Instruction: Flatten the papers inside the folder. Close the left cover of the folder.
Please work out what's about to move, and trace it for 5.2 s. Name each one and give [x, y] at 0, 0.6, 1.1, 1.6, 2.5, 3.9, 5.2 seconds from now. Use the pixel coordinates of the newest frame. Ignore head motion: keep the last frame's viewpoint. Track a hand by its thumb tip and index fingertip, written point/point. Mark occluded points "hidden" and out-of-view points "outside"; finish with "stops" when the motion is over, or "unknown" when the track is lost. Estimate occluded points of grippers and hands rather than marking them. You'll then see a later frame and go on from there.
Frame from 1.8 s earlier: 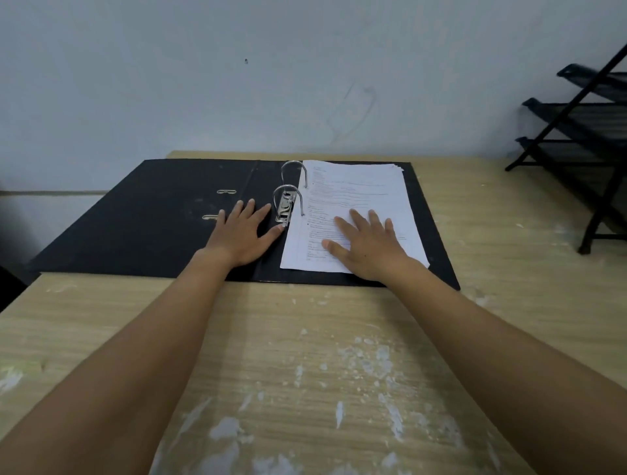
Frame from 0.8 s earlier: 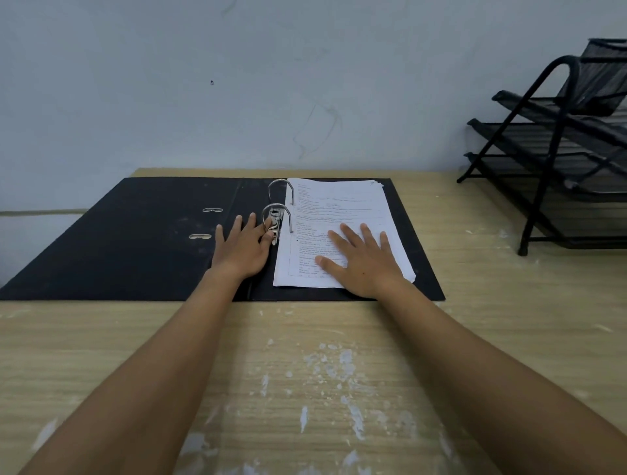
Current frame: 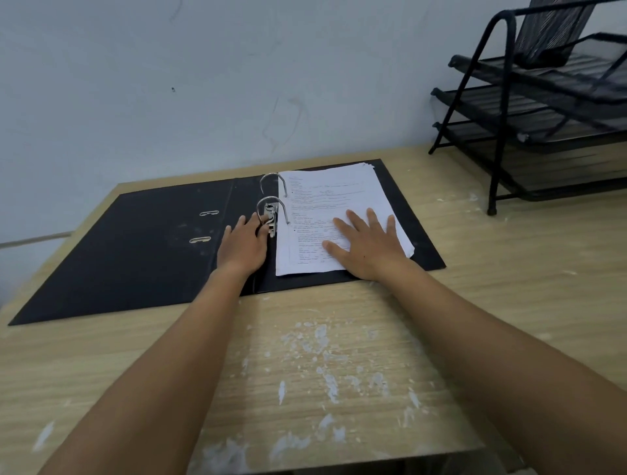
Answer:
black lever arch folder with papers: [247, 233] [263, 227] [291, 221] [293, 222] [293, 222] [281, 219] [301, 200]
left hand: [262, 226]/[261, 214] [279, 219]/[283, 211] [309, 212]/[312, 204] [315, 230]/[306, 214] [165, 274]/[141, 256] [64, 229]/[1, 224] [220, 130]/[232, 109]
right hand: [326, 242]/[337, 215] [343, 235]/[353, 209] [376, 228]/[386, 203] [378, 229]/[387, 207] [223, 255]/[237, 220] [228, 264]/[213, 231] [273, 253]/[269, 225]

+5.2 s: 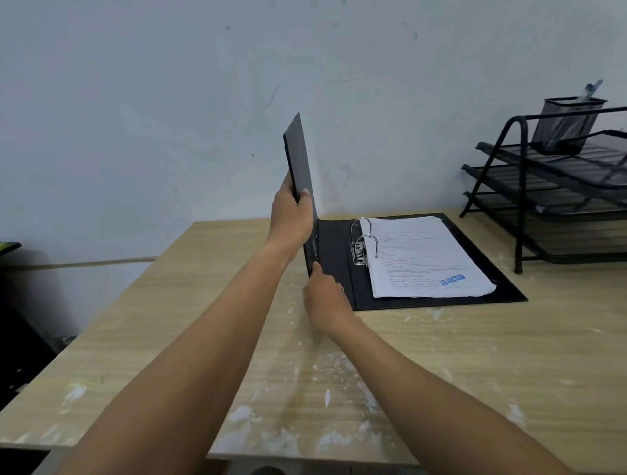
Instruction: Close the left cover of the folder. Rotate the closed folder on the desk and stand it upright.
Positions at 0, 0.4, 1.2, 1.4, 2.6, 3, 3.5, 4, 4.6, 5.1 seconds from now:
black lever arch folder with papers: [348, 245] [353, 246] [391, 237] [390, 237] [411, 229] [409, 227] [415, 233] [414, 245] [416, 257] [410, 259]
left hand: [301, 189]/[310, 176] [321, 198]/[331, 174] [386, 193]/[387, 165] [386, 193]/[386, 165] [421, 233]/[426, 216] [352, 262]/[363, 230] [337, 271]/[360, 237] [341, 270]/[370, 241] [347, 275]/[375, 251] [341, 274]/[369, 250]
right hand: [324, 285]/[320, 262] [324, 281]/[323, 260] [322, 269]/[322, 274] [332, 277]/[331, 270] [453, 205]/[444, 196] [469, 209]/[454, 202] [485, 232]/[452, 210] [502, 275]/[462, 239] [506, 292]/[461, 258] [476, 303]/[452, 265]

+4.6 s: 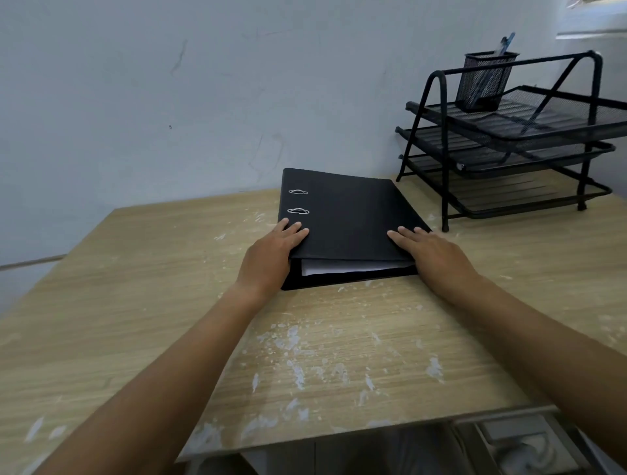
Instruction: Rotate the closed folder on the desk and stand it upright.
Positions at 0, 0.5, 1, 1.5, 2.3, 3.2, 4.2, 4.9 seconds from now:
black lever arch folder with papers: [348, 225] [341, 228] [339, 225] [339, 225] [337, 226] [321, 231] [315, 228] [293, 233]
left hand: [278, 251]/[305, 223] [271, 251]/[299, 222] [275, 255]/[296, 223] [301, 232]/[289, 212] [302, 215]/[294, 201] [299, 226]/[260, 216] [261, 253]/[272, 200] [270, 267]/[261, 214]
right hand: [430, 250]/[390, 221] [406, 264]/[383, 230] [369, 272]/[381, 235] [350, 251]/[361, 228] [347, 228]/[355, 214] [338, 216]/[333, 207] [292, 270]/[317, 221] [324, 276]/[316, 220]

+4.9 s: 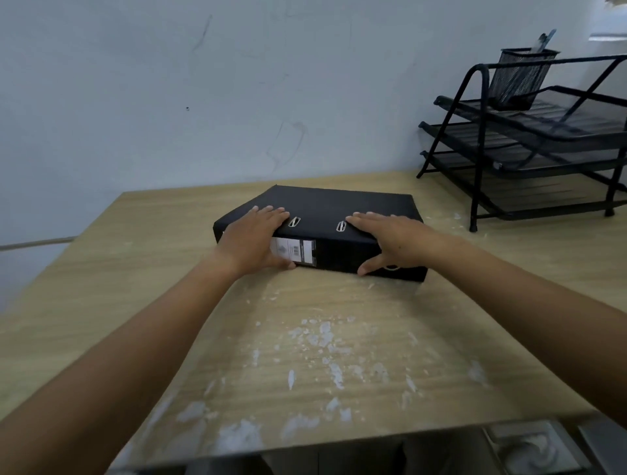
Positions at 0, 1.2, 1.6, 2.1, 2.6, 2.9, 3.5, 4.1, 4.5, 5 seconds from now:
black lever arch folder with papers: [323, 227] [333, 234] [328, 219] [303, 172] [275, 163] [247, 169] [236, 172] [105, 151] [35, 144] [52, 155]
left hand: [298, 262]/[289, 206] [313, 275]/[309, 216] [312, 265]/[295, 207] [313, 227]/[270, 185] [304, 221]/[253, 197] [294, 234]/[228, 203] [291, 247]/[232, 218] [186, 230]/[128, 199] [119, 216]/[54, 182] [128, 217]/[71, 188]
right hand: [355, 274]/[347, 215] [410, 235]/[414, 229] [403, 197]/[408, 196] [355, 90]/[397, 43] [218, 87]/[308, 24] [185, 118]/[264, 51] [172, 136]/[251, 54] [16, 99]/[101, 23] outside/[29, 37] outside/[50, 67]

